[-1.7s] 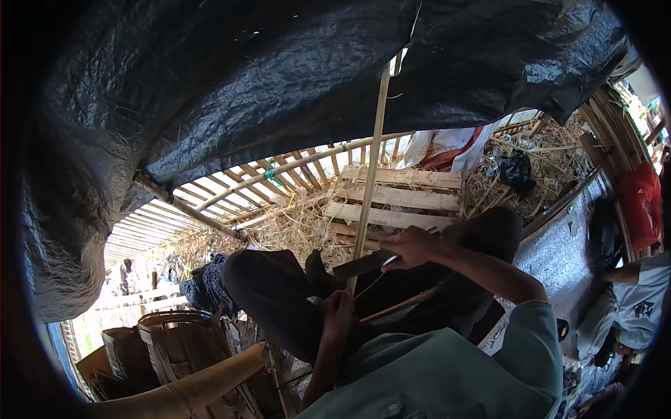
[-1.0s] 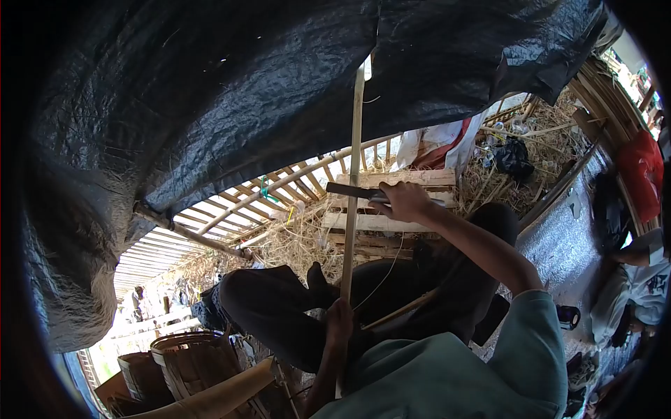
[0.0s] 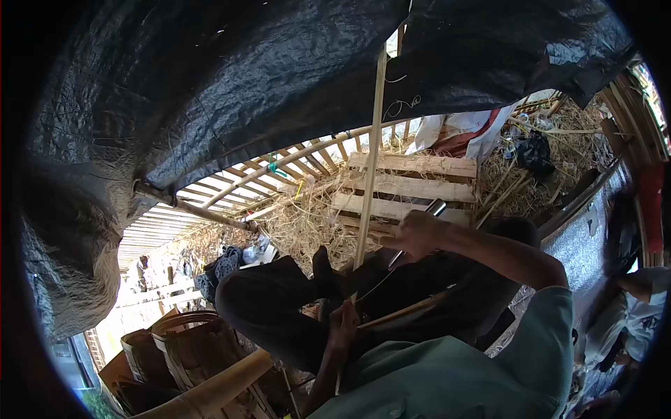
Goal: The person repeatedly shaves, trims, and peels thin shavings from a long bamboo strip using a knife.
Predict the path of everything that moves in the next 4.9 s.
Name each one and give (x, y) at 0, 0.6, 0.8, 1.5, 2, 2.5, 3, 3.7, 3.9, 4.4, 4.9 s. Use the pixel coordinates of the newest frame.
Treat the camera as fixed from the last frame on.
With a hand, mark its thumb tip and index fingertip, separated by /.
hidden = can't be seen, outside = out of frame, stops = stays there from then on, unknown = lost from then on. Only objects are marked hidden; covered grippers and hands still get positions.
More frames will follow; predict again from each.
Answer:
long bamboo strip: (368, 194) (371, 181) (372, 184) (370, 183) (378, 182) (379, 184) (381, 186) (389, 185) (380, 194) (379, 195) (374, 206)
metal-handled knife: (396, 257) (394, 180) (408, 87) (393, 112) (426, 120) (432, 81) (420, 74) (453, 57) (480, 63) (426, 68) (397, 71)
left hand: (346, 303)/(352, 319) (346, 302)/(355, 320) (349, 299)/(359, 318) (345, 302)/(355, 321) (347, 318)/(355, 338) (350, 318)/(357, 332) (352, 318)/(359, 328) (350, 322)/(355, 340) (350, 323)/(356, 329) (352, 322)/(357, 331) (349, 323)/(358, 326)
right hand: (396, 265)/(390, 239) (399, 174)/(398, 151) (405, 99)/(419, 95) (392, 124)/(405, 111) (414, 130)/(432, 119) (409, 67)/(416, 81) (392, 71)/(395, 73) (430, 38)/(434, 41) (460, 39)/(462, 42) (399, 75)/(406, 75) (388, 77)/(398, 75)

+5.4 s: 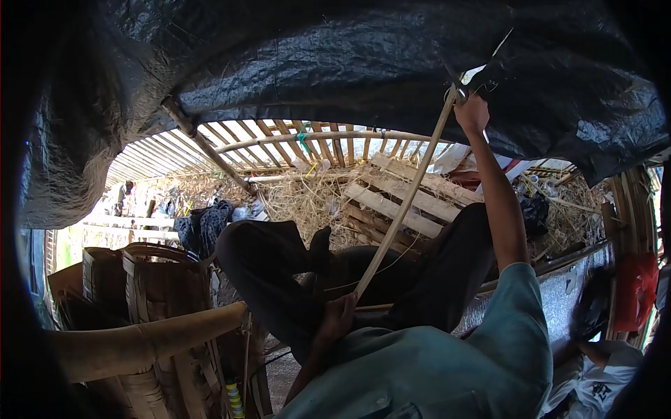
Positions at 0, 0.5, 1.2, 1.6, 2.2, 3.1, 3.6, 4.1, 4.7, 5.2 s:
long bamboo strip: (410, 196) (414, 199) (408, 213) (395, 237) (388, 249) (398, 220) (398, 218) (394, 225) (400, 221) (398, 219)
metal-handled knife: (462, 93) (502, 107) (496, 140) (500, 148) (489, 155) (501, 139) (440, 180) (408, 231) (368, 300) (393, 275)
left hand: (352, 294)/(356, 299) (354, 296)/(355, 303) (367, 300)/(358, 306) (349, 331)/(336, 314) (355, 327)/(343, 311) (360, 297)/(366, 289) stops
right hand: (456, 99)/(465, 94) (486, 94)/(489, 105) (482, 148)/(497, 145) (486, 158)/(501, 144) (476, 167)/(496, 154) (489, 149)/(509, 134) (446, 202)/(453, 182) (412, 239)/(414, 218) (368, 311)/(380, 293) (384, 282)/(401, 271)

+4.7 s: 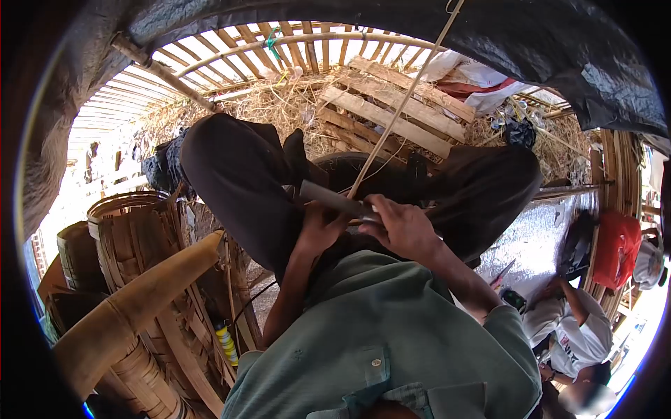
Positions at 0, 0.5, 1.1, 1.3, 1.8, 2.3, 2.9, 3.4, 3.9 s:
long bamboo strip: (396, 115) (393, 112) (394, 112) (395, 110) (396, 106) (399, 102) (399, 105) (394, 112) (400, 102)
metal-handled knife: (362, 212) (391, 180) (386, 190) (389, 175) (384, 185) (376, 187) (380, 173) (371, 189) (374, 188)
right hand: (363, 226)/(376, 203) (380, 189)/(400, 175) (378, 198)/(394, 177) (384, 184)/(403, 167) (376, 198)/(395, 178) (373, 202)/(389, 179) (374, 186)/(393, 167) (363, 200)/(382, 186) (361, 196)/(377, 182)

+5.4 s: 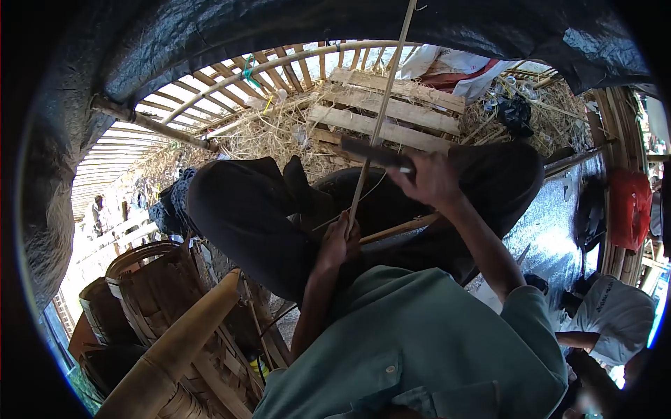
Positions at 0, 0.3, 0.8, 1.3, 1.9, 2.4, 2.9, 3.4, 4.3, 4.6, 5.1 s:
long bamboo strip: (380, 120) (378, 121) (382, 116) (383, 123) (384, 117) (381, 124) (383, 120) (383, 117) (373, 148) (376, 135) (377, 126)
metal-handled knife: (398, 162) (396, 170) (390, 186) (387, 199) (391, 188) (409, 129) (394, 200) (386, 201) (394, 181) (367, 241) (370, 225)
left hand: (340, 209)/(352, 233) (341, 210)/(351, 231) (342, 213)/(353, 237) (352, 217)/(358, 235) (354, 217)/(358, 230) (356, 221)/(358, 230) (359, 227)/(355, 218) (355, 234)/(355, 233) (351, 257)/(345, 254) (346, 251)/(345, 250) (344, 246)/(346, 247)
right hand: (387, 175)/(406, 157) (387, 175)/(407, 168) (381, 197)/(396, 181) (384, 200)/(401, 187) (386, 185)/(398, 176) (397, 146)/(411, 146) (386, 206)/(404, 189) (374, 217)/(397, 198) (380, 191)/(398, 180) (360, 247)/(375, 222) (362, 238)/(376, 212)

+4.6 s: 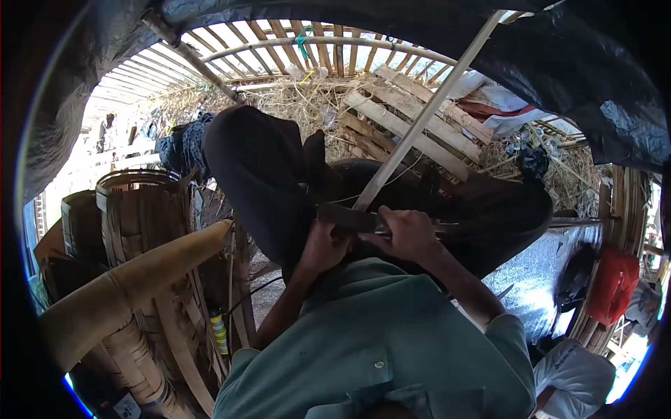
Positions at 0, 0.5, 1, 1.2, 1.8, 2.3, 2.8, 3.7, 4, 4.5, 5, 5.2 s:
long bamboo strip: (416, 129) (418, 122) (415, 126) (415, 125) (409, 137) (411, 141) (408, 132) (418, 109) (421, 107) (419, 108) (420, 101) (423, 102)
metal-handled knife: (377, 223) (384, 209) (380, 211) (386, 206) (391, 195) (411, 183) (411, 180) (428, 157) (438, 135) (427, 154) (426, 147) (411, 179)
left hand: (353, 226)/(352, 226) (353, 222)/(354, 224) (356, 218)/(356, 224) (360, 217)/(359, 223) (355, 230)/(352, 227) (361, 223)/(359, 213) (360, 212)/(359, 200) (360, 213)/(357, 204) (361, 215)/(358, 205) (363, 215)/(359, 209) (362, 209)/(361, 205) (365, 208)/(363, 209)
right hand: (370, 226)/(390, 209) (374, 219)/(392, 200) (369, 219)/(390, 202) (373, 215)/(393, 201) (379, 201)/(397, 193) (394, 190)/(416, 180) (398, 185)/(418, 172) (420, 161)/(436, 150) (433, 131)/(449, 136) (420, 165)/(433, 147) (412, 161)/(427, 147) (397, 188)/(414, 172)

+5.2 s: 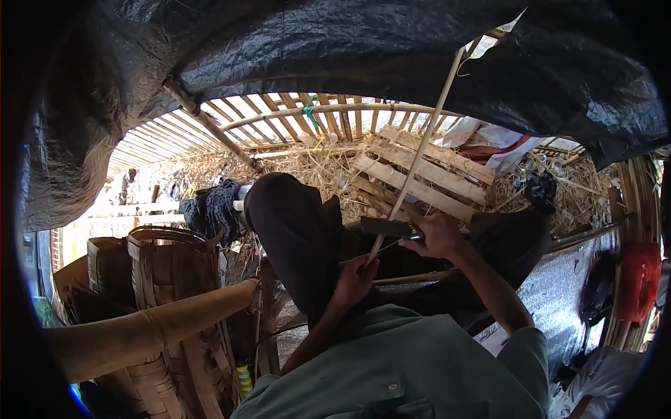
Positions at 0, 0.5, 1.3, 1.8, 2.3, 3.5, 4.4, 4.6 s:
long bamboo strip: (416, 162) (413, 166) (411, 179) (399, 226) (375, 176) (352, 134) (345, 196) (364, 217)
metal-handled knife: (413, 231) (440, 174) (422, 191) (467, 173) (455, 163) stops
left hand: (376, 261)/(375, 263) (378, 260)/(372, 266) (379, 264)/(373, 261) (382, 273)/(374, 267) (359, 204)/(359, 215) (327, 165)/(329, 159) (269, 303)/(258, 302) (289, 323)/(283, 321)
right hand: (401, 241)/(416, 225) (426, 181)/(442, 184) (416, 200)/(431, 190) (452, 158)/(462, 158) (444, 157)/(452, 154) (452, 156)/(462, 148) (451, 153)/(452, 159) (451, 153)/(451, 159)

